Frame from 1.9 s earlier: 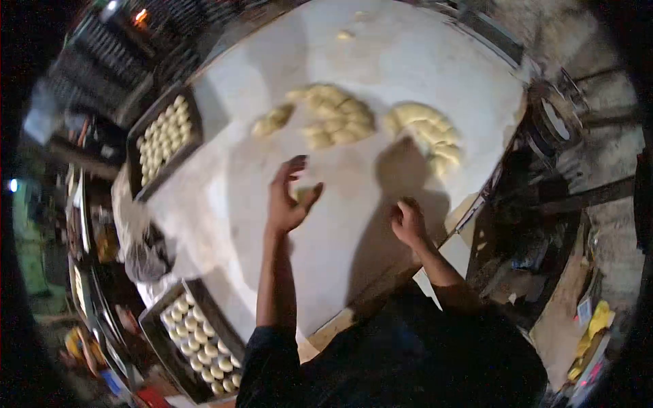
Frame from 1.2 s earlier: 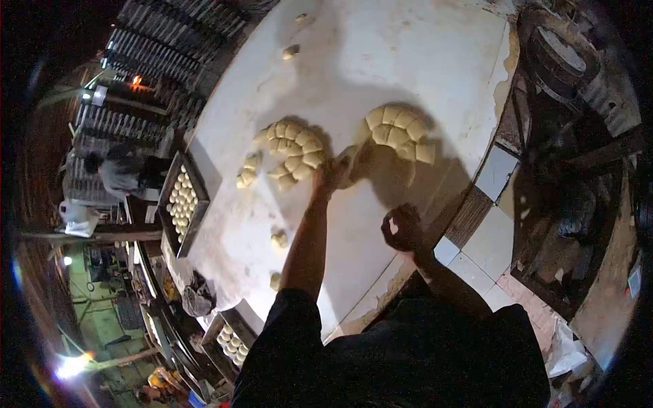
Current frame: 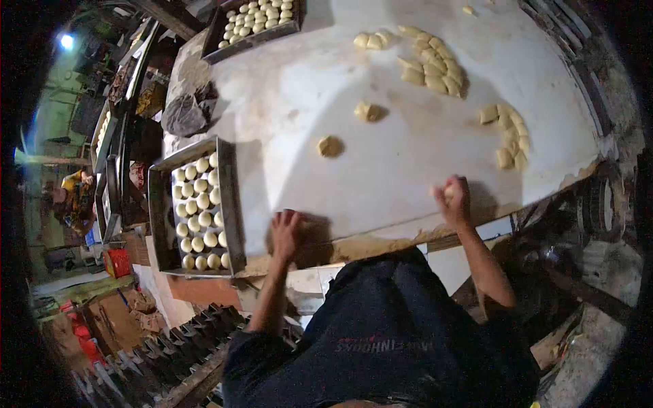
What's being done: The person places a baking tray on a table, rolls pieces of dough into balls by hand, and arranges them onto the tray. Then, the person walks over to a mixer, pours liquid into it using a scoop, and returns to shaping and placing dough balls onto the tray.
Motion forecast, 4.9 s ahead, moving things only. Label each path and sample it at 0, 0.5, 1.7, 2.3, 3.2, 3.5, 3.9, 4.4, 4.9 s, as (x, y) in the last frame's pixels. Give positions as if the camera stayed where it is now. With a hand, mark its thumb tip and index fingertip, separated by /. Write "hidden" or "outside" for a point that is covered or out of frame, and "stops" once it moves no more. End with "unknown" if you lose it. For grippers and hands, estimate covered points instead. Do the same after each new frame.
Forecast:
pale dough piece: (448, 193) hidden (326, 216) hidden hidden hidden (411, 168) (151, 260) hidden
left hand: (293, 220)/(289, 205) (320, 222)/(314, 210) (289, 216)/(279, 194) (273, 212)/(282, 220) (308, 185)/(301, 183) (274, 181)/(271, 174) (274, 233)/(275, 218) (170, 260)/(168, 252) (177, 211)/(166, 190)
right hand: (441, 183)/(448, 179) (430, 183)/(431, 180) (324, 187)/(324, 195) (301, 155)/(308, 153) (380, 173)/(381, 170) (384, 136)/(385, 133) (401, 158)/(403, 157) (149, 261)/(144, 256) (284, 158)/(283, 157)

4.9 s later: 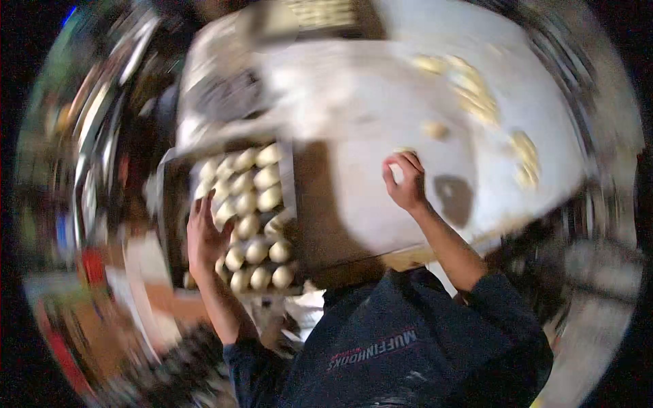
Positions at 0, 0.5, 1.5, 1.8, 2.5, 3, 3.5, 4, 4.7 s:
pale dough piece: hidden (524, 146) (450, 176) (390, 212) hidden hidden hidden hidden hidden
pale dough piece: hidden (532, 142) (455, 188) (422, 212) (477, 176) (456, 184) (432, 193) (402, 203) hidden
left hand: (231, 220)/(215, 190) (525, 148)/(525, 140) (453, 172)/(456, 173) (396, 216)/(386, 207) (404, 173)/(389, 168) (390, 169)/(386, 162) (352, 160)/(352, 158) (370, 211)/(368, 202) (444, 203)/(442, 199)
right hand: (388, 168)/(389, 167) (510, 193)/(511, 194) (483, 196)/(480, 200) (427, 209)/(437, 202) (472, 169)/(477, 168) (470, 155)/(473, 155) (462, 144)/(466, 143) (404, 183)/(395, 186) (453, 188)/(459, 190)

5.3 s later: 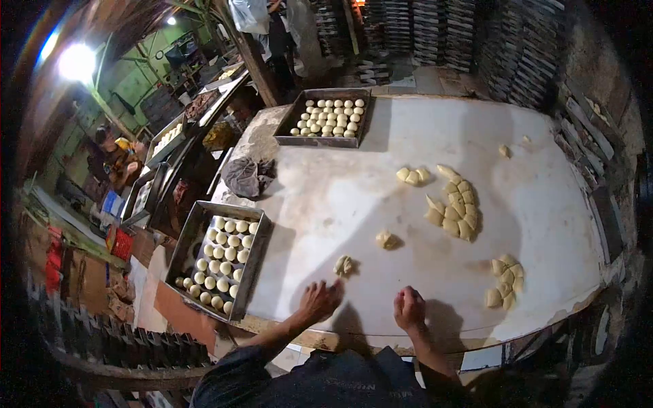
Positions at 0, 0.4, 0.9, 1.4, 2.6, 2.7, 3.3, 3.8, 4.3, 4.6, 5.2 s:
pale dough piece: hidden hidden hidden (351, 266) hidden hidden hidden (191, 271) stops
pale dough piece: hidden hidden hidden hidden (491, 282) (496, 279) (440, 293) (316, 291) hidden hidden hidden
pale dough piece: hidden hidden hidden hidden (500, 293) (508, 289) (455, 297) (350, 302) hidden hidden hidden
left hand: (336, 297)/(338, 276) (317, 261)/(315, 256) (308, 256)/(307, 251) (199, 265)/(201, 260) (494, 295)/(493, 286) (510, 292)/(512, 283) (447, 299)/(444, 291) (319, 297)/(318, 286) (327, 275)/(319, 264) (328, 305)/(327, 303) (304, 261)/(302, 257)
right hand: (399, 291)/(406, 293) (400, 273)/(405, 272) (403, 258)/(406, 258) (339, 253)/(341, 256) (462, 324)/(468, 322) (464, 323)/(473, 320) (463, 320)/(465, 320) (353, 299)/(370, 297) (416, 288)/(425, 286) (419, 306)/(421, 303) (428, 266)/(430, 266)

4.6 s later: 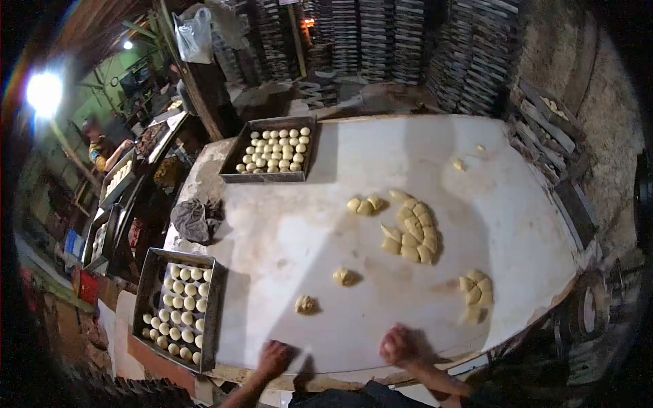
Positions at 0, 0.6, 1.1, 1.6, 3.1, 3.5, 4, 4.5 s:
pale dough piece: hidden hidden (371, 325) (145, 309) hidden hidden hidden hidden
left hand: (294, 348)/(292, 346) (262, 307)/(260, 302) (201, 337)/(204, 328) (139, 324)/(125, 315) outside outside unknown
right hand: (386, 338)/(387, 335) (388, 298)/(390, 298) (363, 311)/(362, 317) (148, 311)/(145, 303) outside outside unknown

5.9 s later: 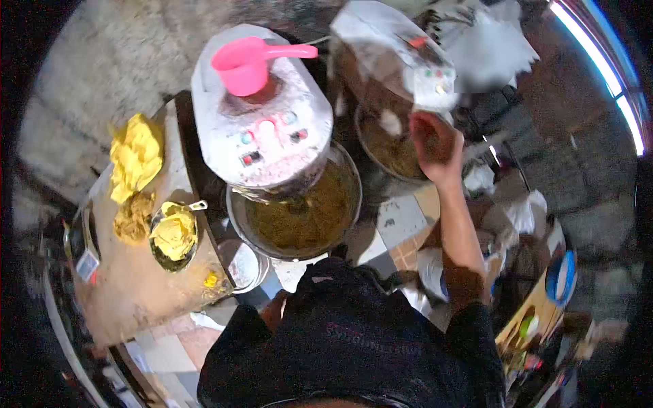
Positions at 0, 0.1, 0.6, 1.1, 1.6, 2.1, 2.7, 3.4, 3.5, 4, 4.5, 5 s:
pink plastic scoop: (245, 65) (245, 65) (256, 77) (341, 91) (428, 120) (441, 157) (429, 158) (422, 163) stops
left hand: (290, 298)/(292, 296) (302, 289)/(304, 287) (361, 304)/(360, 304) unknown
right hand: (415, 122)/(416, 113) (350, 59)/(348, 55) (259, 49)/(266, 58) unknown

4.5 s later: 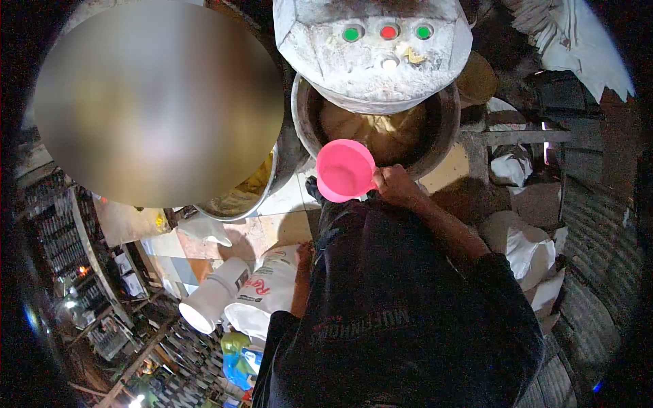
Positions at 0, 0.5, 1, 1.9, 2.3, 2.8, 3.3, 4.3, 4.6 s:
pink plastic scoop: (346, 169) (345, 169) (342, 171) (341, 175) (339, 176) (338, 177) (308, 179) (102, 113) (106, 105)
left hand: (311, 237)/(314, 241) (316, 240)/(317, 236) (315, 242)/(313, 238) (314, 239)/(313, 234) (314, 241)/(313, 235) (315, 240)/(313, 237) (305, 234)/(306, 232) (306, 288)/(312, 288) (262, 293)/(268, 286)
right hand: (376, 181)/(374, 168) (374, 180)/(374, 169) (372, 181)/(372, 172) (373, 183)/(372, 173) (373, 183)/(370, 172) (370, 183)/(369, 176) (337, 169)/(346, 169) (95, 99)/(106, 99) (100, 95)/(109, 96)

